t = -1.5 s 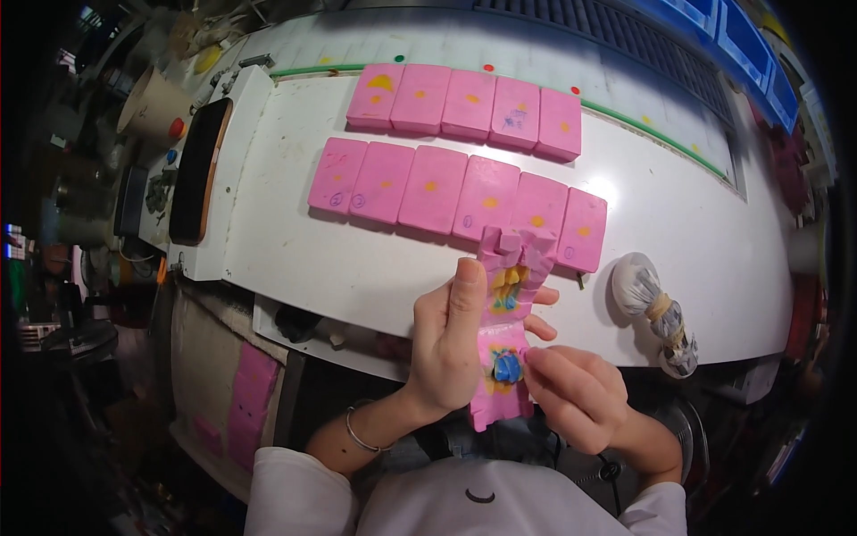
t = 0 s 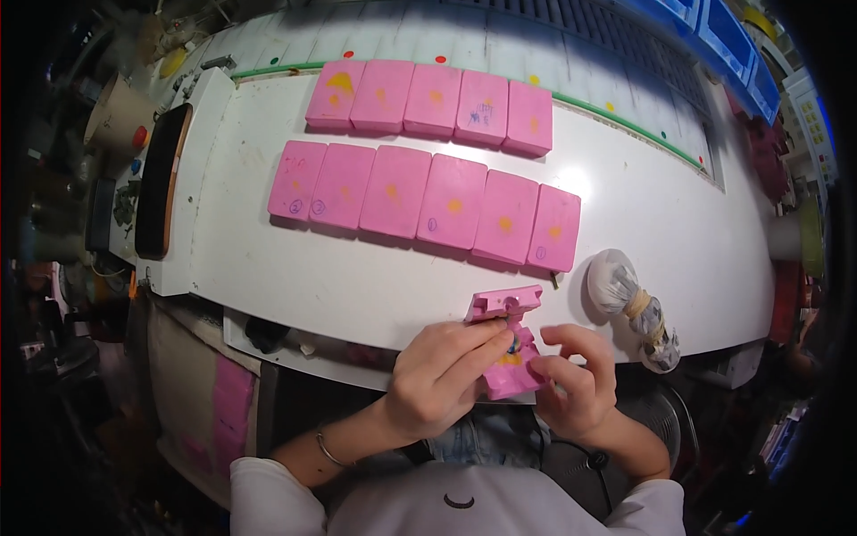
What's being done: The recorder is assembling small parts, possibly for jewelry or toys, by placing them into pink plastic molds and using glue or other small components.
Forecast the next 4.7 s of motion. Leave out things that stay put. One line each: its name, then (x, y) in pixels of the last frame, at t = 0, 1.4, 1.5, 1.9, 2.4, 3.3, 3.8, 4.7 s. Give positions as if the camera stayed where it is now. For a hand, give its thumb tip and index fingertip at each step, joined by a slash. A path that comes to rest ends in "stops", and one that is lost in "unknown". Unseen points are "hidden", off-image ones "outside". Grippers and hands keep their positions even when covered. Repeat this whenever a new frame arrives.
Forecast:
pink rubber mold: (509, 346) (442, 238) (336, 141) (234, 5) outside hidden hidden hidden
pink rubber mold: (530, 118) (530, 118) (530, 118) (530, 132) (552, 182) (551, 329) (520, 313) (510, 311)
left hand: (487, 360)/(501, 333) (410, 191)/(483, 213) (373, 120)/(439, 182) (257, 34)/(240, 37) (549, 190)/(534, 165) (526, 238)/(505, 301) (499, 250)/(488, 295) (493, 250)/(484, 296)
right hand: (533, 368)/(537, 355) (500, 239)/(497, 181) (480, 175)/(483, 119) (543, 173)/(520, 97) (549, 232)/(567, 72) (577, 286)/(593, 246) (548, 293)/(567, 272) (540, 306)/(551, 279)

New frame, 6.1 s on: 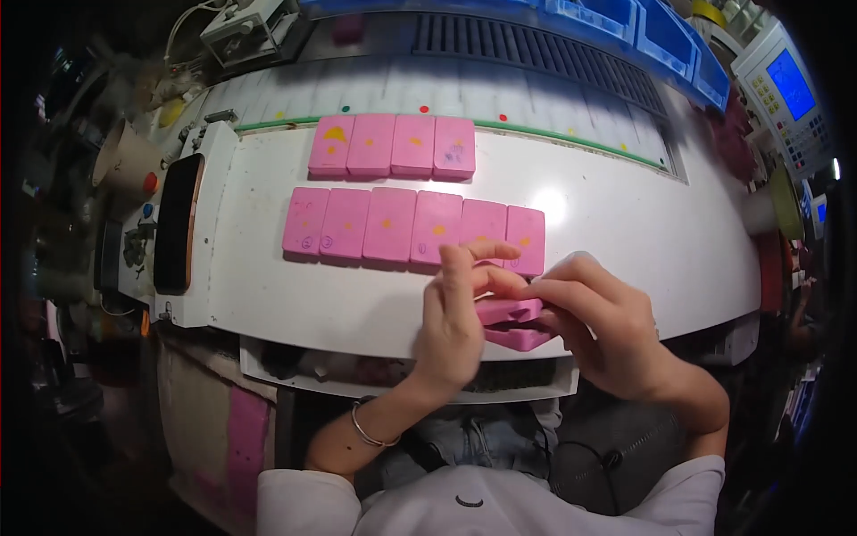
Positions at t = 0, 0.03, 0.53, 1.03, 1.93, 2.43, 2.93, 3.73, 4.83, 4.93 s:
pink rubber mold: (513, 323) (524, 326) (530, 339) (525, 344) (527, 380) (529, 346) (518, 323) (524, 322) (535, 314) (530, 316)
tied white cloth powder pouch: (584, 264) (584, 264) (584, 264) (564, 312) (602, 296) (602, 296) (599, 291) (634, 299) stops
small blue and pink mold insert: hidden hidden hidden (449, 305) (449, 305) (552, 325) (574, 333) (565, 320) (561, 319) (556, 319)
left hand: (442, 243)/(511, 256) (452, 254)/(515, 256) (522, 354)/(529, 305) (527, 363)/(513, 277) (524, 372)/(539, 337) (508, 377)/(539, 344) (491, 346)/(500, 295) (495, 342)/(497, 292) (518, 348)/(513, 279) (519, 354)/(514, 282)
right hand: (538, 323)/(524, 296) (544, 327)/(534, 301) (540, 296)/(530, 284) (577, 349)/(556, 317) (501, 335)/(481, 310) (561, 320)/(565, 310) (618, 334)/(600, 285) (580, 337)/(579, 309) (578, 341)/(575, 313) (573, 337)/(571, 311)

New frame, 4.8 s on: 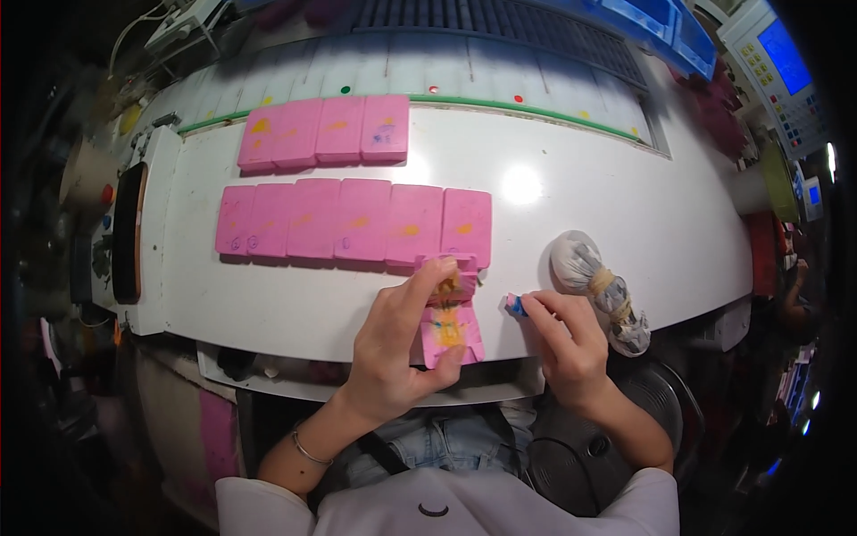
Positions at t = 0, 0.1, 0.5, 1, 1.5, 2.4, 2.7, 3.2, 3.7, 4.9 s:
pink rubber mold: (449, 311) (446, 312) (447, 311) (450, 302) (408, 274) (176, 72) (177, 69) (147, 65) hidden hidden
pink rubber mold with blue scribble: (386, 129) (386, 129) (386, 129) (386, 129) (386, 129) (385, 134) (402, 131) (429, 205) (448, 278) (448, 300)
small blue and pink mold insert: (514, 306) (505, 307) (452, 317) hidden hidden hidden hidden hidden hidden hidden
left hand: (459, 343)/(437, 265) (461, 349)/(439, 268) (472, 352)/(450, 269) (487, 327)/(446, 275) (416, 301)/(423, 261) (205, 84)/(189, 86) (206, 86)/(190, 83) (422, 194)/(462, 208) (420, 224)/(470, 264) (417, 257)/(421, 296)
right hand: (538, 330)/(530, 299) (529, 327)/(521, 299) (501, 332)/(466, 308) (477, 324)/(487, 260) (446, 311)/(448, 270) (407, 178)/(388, 110) (405, 173)/(414, 84) (431, 272)/(453, 173) (473, 284)/(476, 241) (484, 288)/(484, 260)

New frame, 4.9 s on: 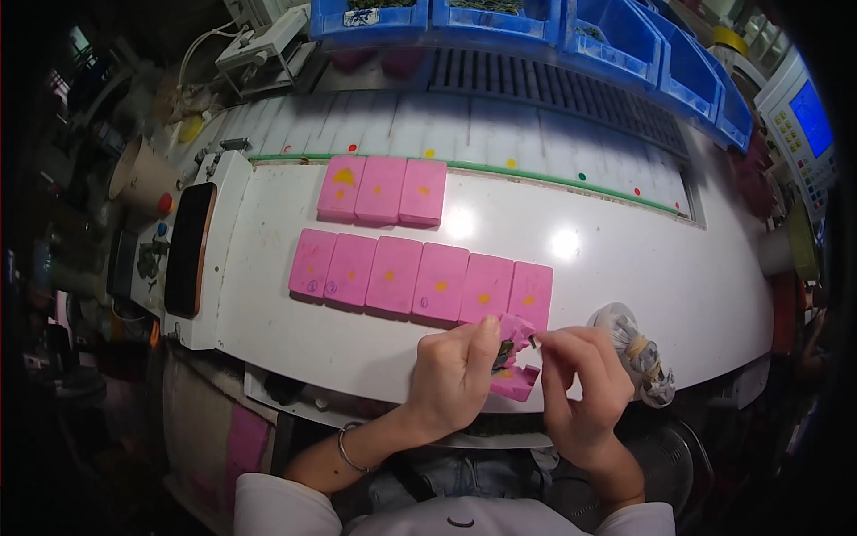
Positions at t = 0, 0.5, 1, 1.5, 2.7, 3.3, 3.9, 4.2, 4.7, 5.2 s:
pink rubber mold with blue scribble: (516, 359) (513, 359) (508, 389) (427, 397) (528, 385) (530, 378) (527, 383) (534, 394) (472, 427) (489, 380)
tied white cloth powder pouch: (635, 351) (635, 351) (635, 351) (635, 351) (635, 351) (635, 351) (580, 358) (603, 340) (617, 350) (617, 350)
small blue and pink mold insert: hidden hidden (532, 328) (457, 304) (466, 348) (466, 348) (466, 348) (466, 348) (469, 353) (555, 362)
small dark green wax casting: (503, 355) (506, 362) (542, 321) (440, 200) hidden hidden hidden hidden hidden hidden
left hand: (491, 321)/(486, 352) (496, 316)/(490, 350) (526, 346)/(525, 343) (443, 328)/(467, 346) (548, 391)/(554, 329) (532, 408)/(521, 330) (534, 414)/(519, 319) (533, 420)/(546, 359) (481, 447)/(465, 407) (486, 403)/(471, 348)
right hand: (543, 350)/(548, 328) (520, 367)/(524, 353) (562, 322)/(557, 316) (456, 186)/(457, 207) (546, 404)/(542, 379) (635, 352)/(628, 307) (590, 401)/(560, 366) (627, 367)/(603, 327) (476, 372)/(471, 354) (551, 379)/(569, 356)

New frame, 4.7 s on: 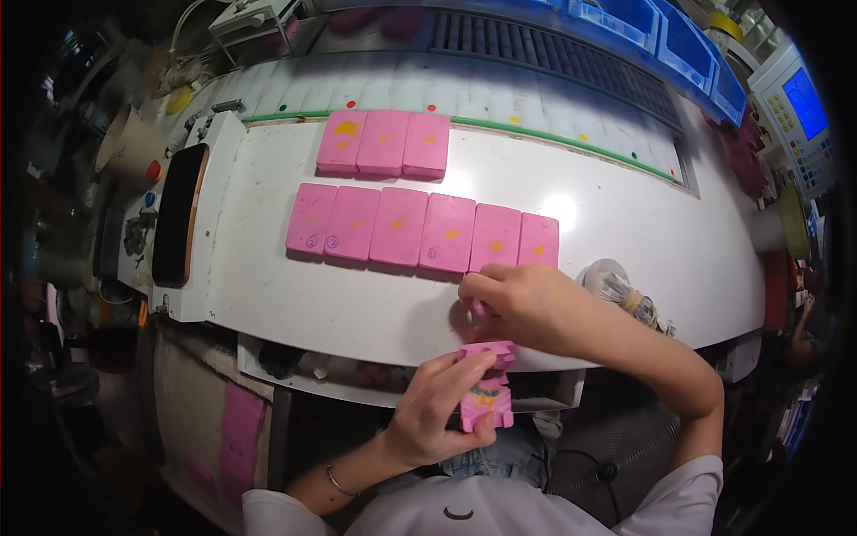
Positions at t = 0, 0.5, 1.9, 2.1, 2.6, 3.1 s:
pink rubber mold with blue scribble: (486, 386) (498, 335) (512, 324) (515, 325) (515, 334) (521, 318)
small blue and pink mold insert: (478, 308) (563, 319) (518, 323) (510, 326) hidden hidden
left hand: (492, 410)/(479, 364) (495, 362)/(483, 300) (519, 366)/(512, 279) (521, 367)/(516, 287) (530, 363)/(510, 295) (510, 336)/(508, 298)
right hand: (484, 329)/(479, 311) (558, 338)/(575, 314) (537, 333)/(536, 319) (537, 332)/(529, 320) (546, 345)/(541, 321) (526, 333)/(533, 301)

